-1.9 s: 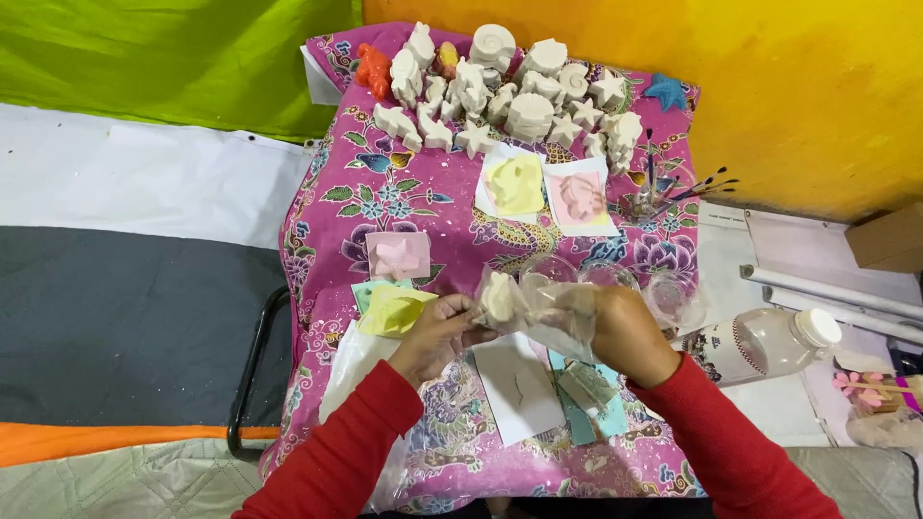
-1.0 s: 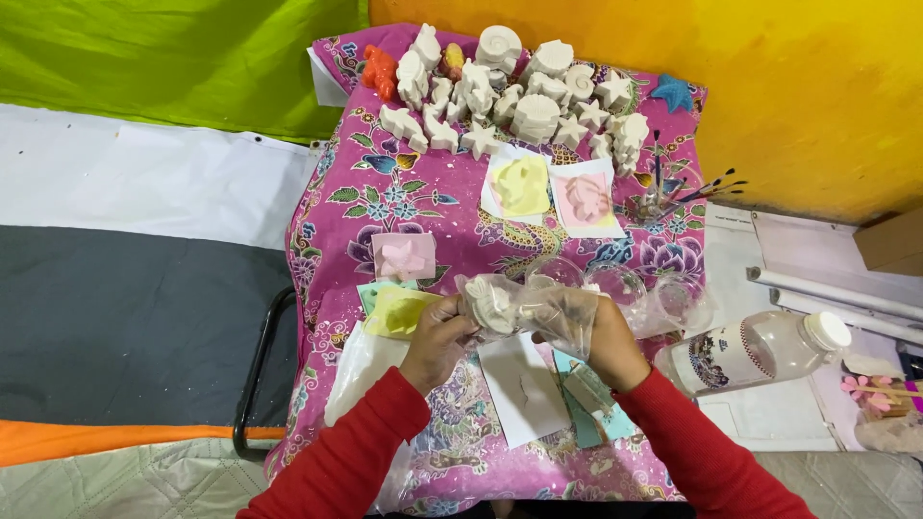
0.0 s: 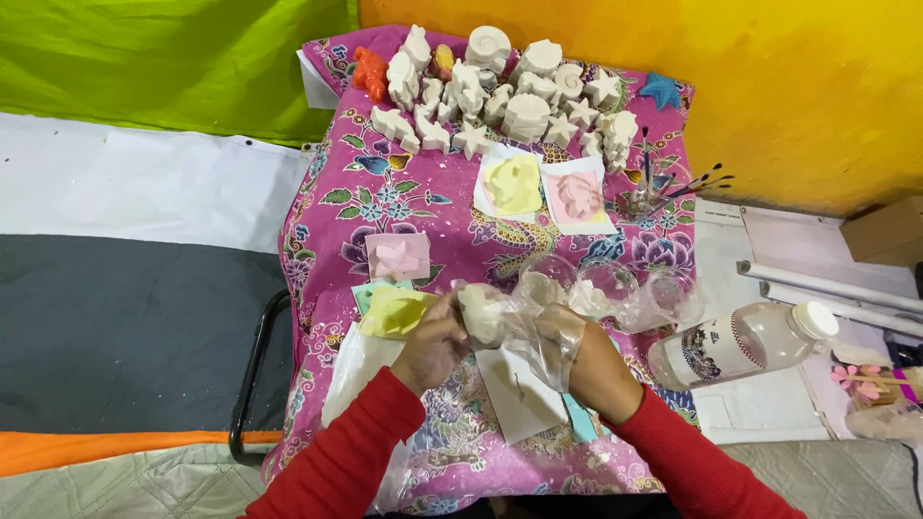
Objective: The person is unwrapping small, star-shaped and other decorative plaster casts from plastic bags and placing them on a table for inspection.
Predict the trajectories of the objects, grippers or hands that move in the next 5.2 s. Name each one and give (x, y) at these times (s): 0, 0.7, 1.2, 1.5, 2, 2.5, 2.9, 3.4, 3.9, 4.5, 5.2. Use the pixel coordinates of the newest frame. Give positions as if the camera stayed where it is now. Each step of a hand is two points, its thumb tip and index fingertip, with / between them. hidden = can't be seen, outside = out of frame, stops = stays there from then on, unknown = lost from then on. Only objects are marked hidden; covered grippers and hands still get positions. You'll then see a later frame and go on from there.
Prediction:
clear plastic bag with plaster cast: (513, 323) (505, 305) (493, 280) (502, 279) (531, 288) (534, 298) (543, 324) (551, 340) (516, 278) (406, 131) (401, 150)
thin red paintbrush: hidden hidden hidden hidden (682, 173) (761, 278) (572, 302) (543, 304) (514, 249) (383, 114) (372, 136)
left hand: (466, 338)/(481, 294) (474, 313)/(476, 281) (458, 317)/(452, 329) (453, 300)/(466, 297) (470, 299)/(486, 289) (461, 301)/(480, 293) (478, 315)/(498, 308) (491, 326)/(511, 321) (448, 303)/(479, 284) (388, 163)/(386, 165) (384, 180)/(376, 188)
right hand: (530, 335)/(524, 343) (556, 285)/(538, 288) (683, 131)/(681, 115) (685, 184)/(695, 152) (691, 158)/(704, 163) (885, 277)/(866, 294) (649, 321)/(658, 309) (600, 315)/(608, 301) (521, 346)/(524, 318) (405, 136)/(412, 132) (409, 154)/(420, 149)

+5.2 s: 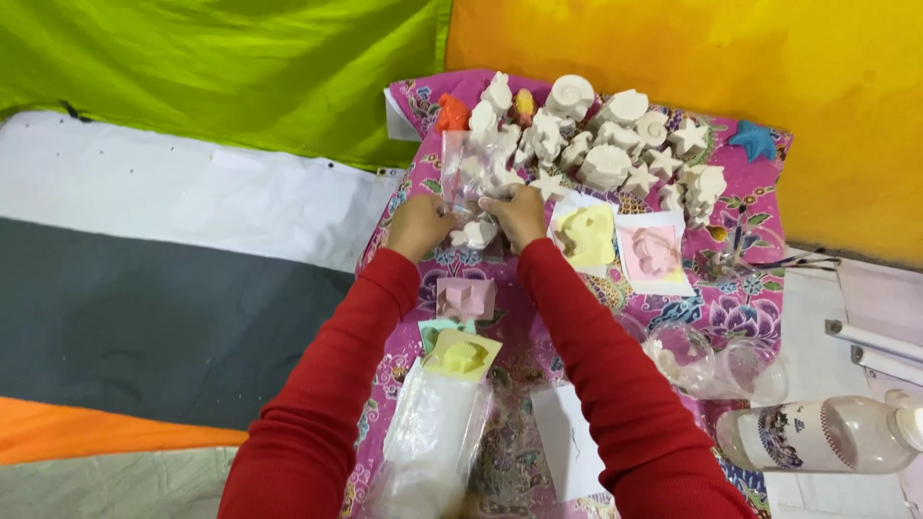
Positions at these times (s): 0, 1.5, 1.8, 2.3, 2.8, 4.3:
pink starfish mold: (464, 298) (470, 297) (463, 311) (432, 309) (460, 333) (454, 328)
yellow silicone mold: (461, 356) (503, 350) (492, 354) (446, 336) (456, 358) (444, 350)
left hand: (457, 223)/(448, 228) (453, 293)/(454, 275) (456, 304)/(445, 299) (416, 331)/(407, 335) (459, 358)/(459, 353) (426, 466)/(395, 436)
right hand: (482, 198)/(493, 192) (519, 353)/(522, 342) (510, 360)/(514, 354) (460, 359)/(458, 360) (501, 366)/(495, 364) (545, 425)/(545, 410)

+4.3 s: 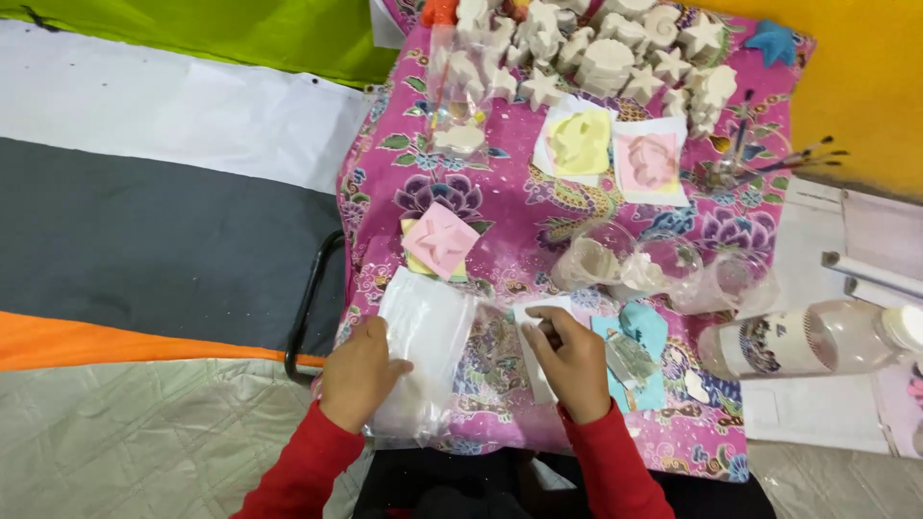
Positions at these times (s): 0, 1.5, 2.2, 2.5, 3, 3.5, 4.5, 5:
left hand: (412, 370)/(381, 342) (521, 255)/(518, 260) (518, 259)/(520, 255) (513, 260)/(517, 256) (483, 215)/(484, 217) (406, 315)/(379, 297) (412, 221)/(416, 205) (554, 255)/(551, 250)
right hand: (529, 328)/(529, 315) (653, 376)/(633, 368) (543, 375)/(539, 362) (562, 375)/(551, 364) (567, 378)/(567, 367) (606, 375)/(609, 361) (672, 379)/(681, 371) (660, 171)/(669, 162)

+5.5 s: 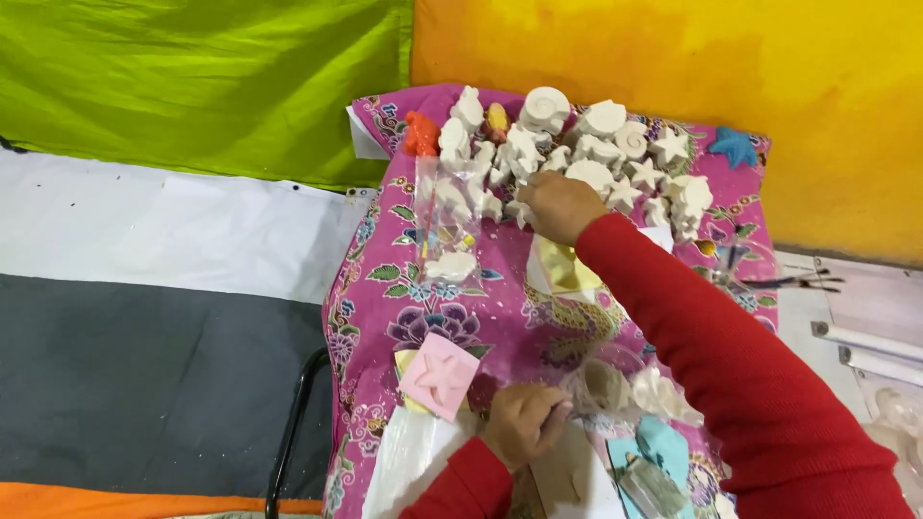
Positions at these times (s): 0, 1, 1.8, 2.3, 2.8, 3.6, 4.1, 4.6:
white dolphin plaster cast: (489, 206) (512, 218) (560, 461) (551, 495) (575, 508) (577, 490) (577, 502) outside
gray and white sandpaper piece: (652, 487) (652, 487) (652, 487) (647, 501) outside outside outside outside
left hand: (569, 405)/(568, 399) (571, 407)/(571, 404) (533, 462)/(555, 440) (529, 493)/(547, 469) (558, 501)/(576, 482) outside/(582, 466) outside/(594, 483) outside/(606, 488)
right hand: (535, 211)/(527, 207) (531, 235)/(525, 205) (712, 513)/(718, 487) (652, 513)/outside outside/(694, 510) outside outside/(640, 502) outside/(660, 507)

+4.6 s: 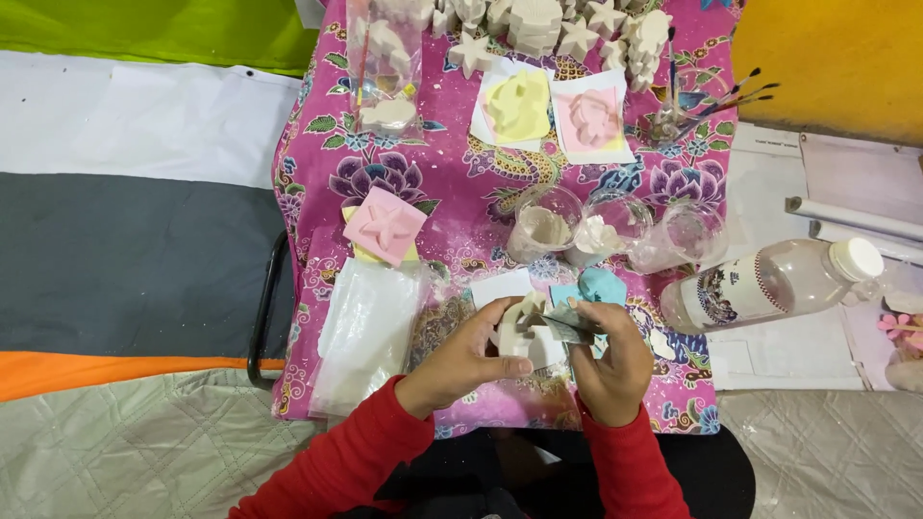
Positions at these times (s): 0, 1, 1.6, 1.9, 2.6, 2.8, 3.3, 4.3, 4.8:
white dolphin plaster cast: (518, 327) (515, 323) (516, 321) (522, 323) (516, 325) (514, 345) (506, 330) (491, 313) (504, 309)
gray and white sandpaper piece: (568, 324) (558, 348) (553, 333) (550, 334) (568, 324) (557, 316) (560, 289) (529, 302) (537, 291)
left hand: (536, 367)/(536, 300) (526, 362)/(540, 298) (525, 358)/(536, 294) (520, 335)/(540, 300) (509, 333)/(530, 297) (514, 335)/(537, 301) (500, 328)/(528, 299) (519, 333)/(518, 306) (500, 298)/(511, 300)
right hand: (577, 324)/(578, 305) (573, 344)/(554, 337) (576, 333)/(562, 330) (569, 334)/(557, 331) (561, 328)/(568, 321) (537, 325)/(552, 319) (546, 298)/(565, 298) (519, 308)/(523, 298) (537, 289)/(549, 265)

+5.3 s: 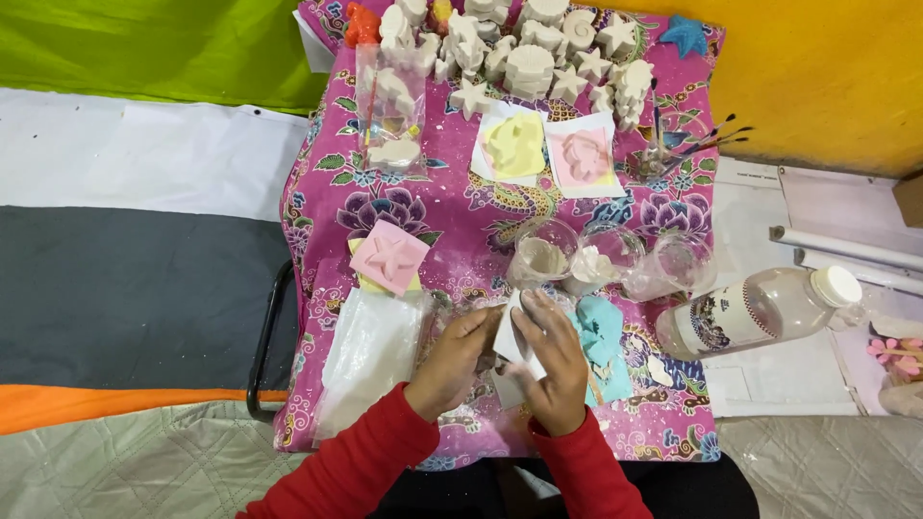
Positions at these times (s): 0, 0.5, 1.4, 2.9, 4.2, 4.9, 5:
white dolphin plaster cast: (498, 334) (508, 318) (507, 321) (512, 322) (516, 327) (517, 310) (515, 307)
gray and white sandpaper piece: (515, 332) (513, 339) (516, 349) (519, 364) (544, 376) (554, 324) (550, 327)
left hand: (500, 314)/(519, 321) (510, 316)/(529, 306) (498, 316)/(519, 301) (505, 306)/(524, 301) (512, 307)/(517, 336) (515, 301)/(521, 291) (514, 303)/(516, 293)
right hand: (508, 364)/(516, 313) (522, 358)/(517, 329) (544, 345)/(514, 334) (541, 363)/(509, 353) (556, 369)/(536, 356) (570, 326)/(546, 312) (561, 328)/(541, 317)

